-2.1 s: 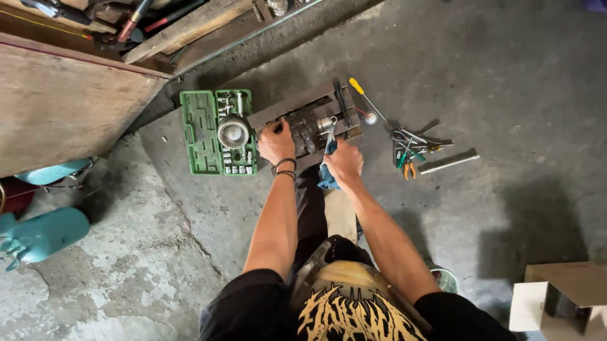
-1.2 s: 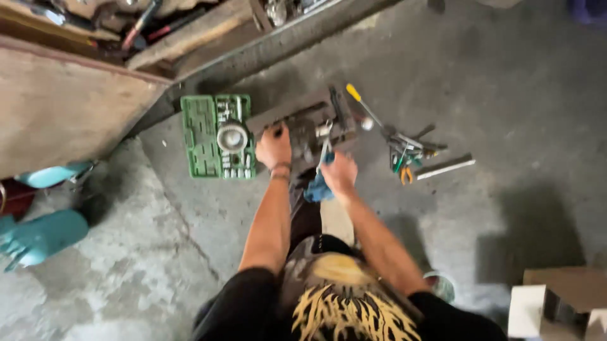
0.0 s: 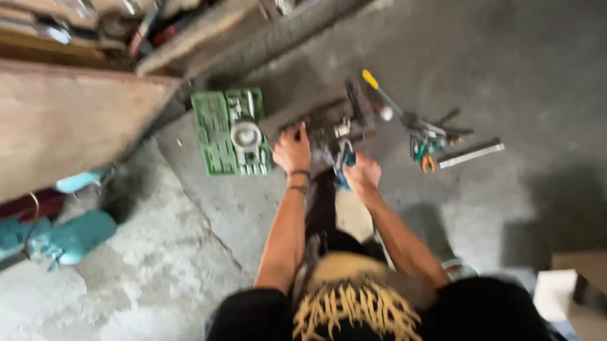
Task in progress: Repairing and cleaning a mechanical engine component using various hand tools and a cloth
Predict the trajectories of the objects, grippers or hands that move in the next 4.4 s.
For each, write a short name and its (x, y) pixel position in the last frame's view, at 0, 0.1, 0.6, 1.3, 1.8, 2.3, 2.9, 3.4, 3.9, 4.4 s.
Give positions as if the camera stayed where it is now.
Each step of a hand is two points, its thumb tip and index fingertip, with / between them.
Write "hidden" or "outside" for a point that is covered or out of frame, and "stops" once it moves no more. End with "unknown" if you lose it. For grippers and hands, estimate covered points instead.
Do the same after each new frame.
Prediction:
blue cloth: (345, 172) (337, 168) (339, 180) (336, 168) (336, 170) (364, 191) (359, 128) (352, 122) (358, 124) (358, 124)
silver combination wrench: (341, 156) (336, 154) (336, 153) (342, 123) (342, 125) (341, 150) (341, 150) (341, 150) (337, 151) (348, 168)
metal engine component: (319, 139) (312, 138) (311, 136) (310, 125) stops
left hand: (303, 127)/(298, 132) (297, 124)/(293, 127) (334, 134)/(317, 118) (313, 111)/(308, 108) (320, 148)/(310, 108) (320, 145)/(309, 106) (321, 143)/(309, 107) stops
right hand: (347, 164)/(352, 162) (340, 161)/(349, 149) (341, 158)/(346, 153) (337, 143)/(341, 140) (331, 146)/(340, 140) (356, 191)/(363, 180) (352, 103)/(371, 98) (353, 119)/(373, 100) (329, 152)/(347, 152) (350, 182)/(350, 180)

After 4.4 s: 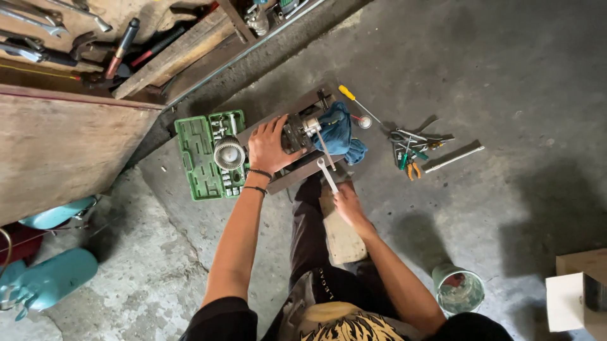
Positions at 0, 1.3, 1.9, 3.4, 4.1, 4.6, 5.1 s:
silver combination wrench: (329, 178) (342, 186) (336, 193) (315, 185) hidden hidden hidden
L-shaped hex key: (325, 150) (325, 150) (321, 153) (307, 159) (307, 151) (308, 149) (305, 143)
left hand: (302, 153)/(286, 117) (300, 152)/(286, 113) (300, 151)/(285, 114) (317, 142)/(289, 114) (295, 159)/(287, 112) (303, 154)/(279, 107) (308, 134)/(280, 116)
right hand: (334, 193)/(334, 191) (340, 198)/(342, 196) (342, 201)/(337, 191) (335, 181)/(342, 188) (328, 171)/(334, 170) (327, 161)/(333, 163) (324, 153)/(331, 154)

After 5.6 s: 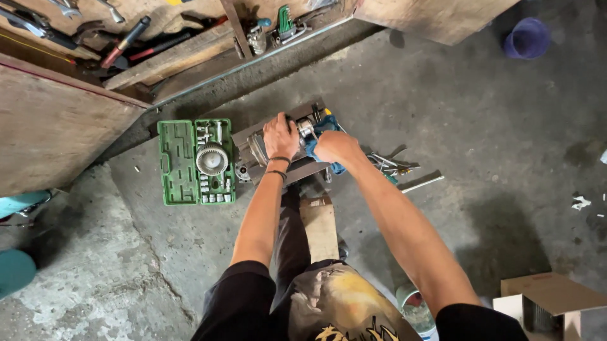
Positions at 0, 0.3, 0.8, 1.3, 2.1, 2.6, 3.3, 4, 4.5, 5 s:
L-shaped hex key: (314, 135) (317, 136) (317, 140) (320, 145) (321, 146) (317, 145) (321, 152) stops
left hand: (292, 123)/(286, 118) (291, 117)/(291, 116) (290, 118)/(294, 116) (290, 117)/(294, 118) (289, 121)/(291, 120) (290, 120)/(294, 118) (288, 131)/(281, 112) (305, 155)/(284, 126) (304, 152)/(277, 128) (305, 153)/(276, 127)
right hand: (329, 156)/(330, 156) (322, 159)/(326, 160) (327, 164)/(330, 166) (332, 170)/(335, 169) (320, 178)/(326, 181) (333, 176)/(336, 184) (333, 174)/(341, 177) (338, 175)/(341, 179) (332, 176)/(341, 180) (337, 184)/(337, 189)

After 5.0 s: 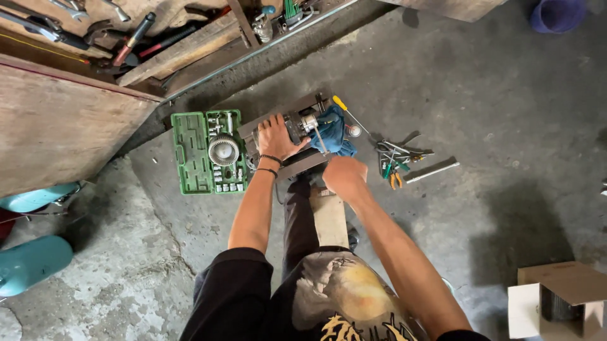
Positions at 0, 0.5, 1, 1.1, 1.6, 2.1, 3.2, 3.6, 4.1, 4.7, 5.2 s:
silver combination wrench: hidden hidden hidden hidden (332, 164) (332, 164) (333, 166) (327, 173) (348, 164) (344, 97) (345, 99)
L-shaped hex key: (321, 140) (320, 140) (320, 141) (321, 142) (323, 146) (324, 145) (324, 138) (324, 131) (326, 117) (327, 116) (329, 113)
right hand: (335, 172)/(336, 177) (328, 163)/(330, 163) (334, 162)/(338, 164) (337, 161)/(340, 164) (338, 167)/(343, 172) (342, 163)/(347, 175) (336, 157)/(342, 167) (325, 169)/(323, 171) (352, 160)/(347, 157) (349, 101)/(337, 90) (345, 100)/(343, 94)

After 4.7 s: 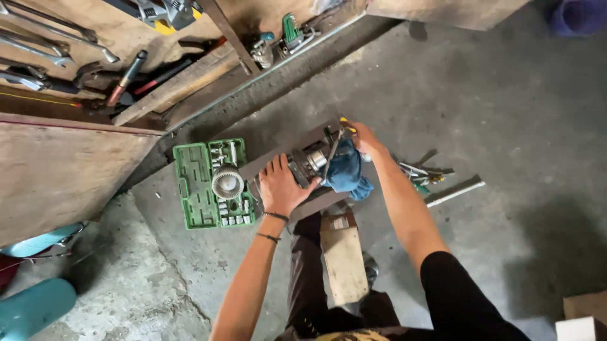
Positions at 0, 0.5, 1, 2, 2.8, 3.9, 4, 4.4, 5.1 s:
silver combination wrench: (349, 131) (351, 133) (345, 144) (350, 215) (265, 219) (259, 205) (258, 206) (255, 214) (253, 218)
L-shaped hex key: (332, 154) (334, 152) (334, 154) (334, 210) (318, 178) (319, 184) (319, 184) (315, 186) (319, 182)
metal engine component: (294, 171) (294, 172) (292, 175) (281, 190) stops
left hand: (317, 184)/(284, 157) (316, 183)/(285, 156) (320, 189)/(289, 148) (356, 229)/(348, 207) (267, 220)/(269, 214) (257, 198)/(248, 190) (258, 200)/(248, 192) (253, 210)/(243, 203) (280, 185)/(270, 175)
right hand: (354, 134)/(342, 123) (350, 134)/(348, 127) (346, 147)/(344, 143) (358, 218)/(355, 213) (324, 183)/(320, 176) (328, 186)/(323, 179) (327, 187)/(323, 180) (321, 190)/(317, 182) (327, 183)/(326, 184)

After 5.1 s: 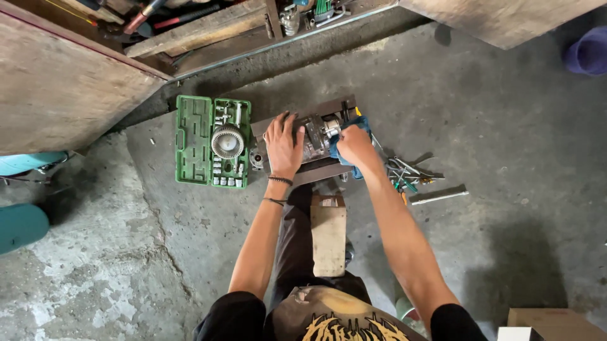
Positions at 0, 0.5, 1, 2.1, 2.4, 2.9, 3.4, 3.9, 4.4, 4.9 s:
L-shaped hex key: (340, 134) (337, 133) (335, 132) (349, 134) (338, 138) (340, 138) (374, 129) (376, 138) (340, 141) (335, 134)
left hand: (304, 128)/(295, 117) (312, 130)/(297, 119) (311, 130)/(301, 122) (309, 130)/(300, 122) (310, 129)/(302, 121) (311, 129)/(303, 121) (311, 130)/(303, 123) (283, 130)/(277, 119) (301, 139)/(293, 123) (306, 125)/(303, 111)
right hand: (344, 141)/(341, 142) (334, 141)/(333, 150) (336, 143)/(336, 146) (357, 134)/(352, 136) (342, 145)/(334, 147) (339, 149)/(333, 150) (370, 140)/(362, 136) (372, 149)/(366, 146) (342, 152)/(336, 146) (339, 145)/(331, 141)

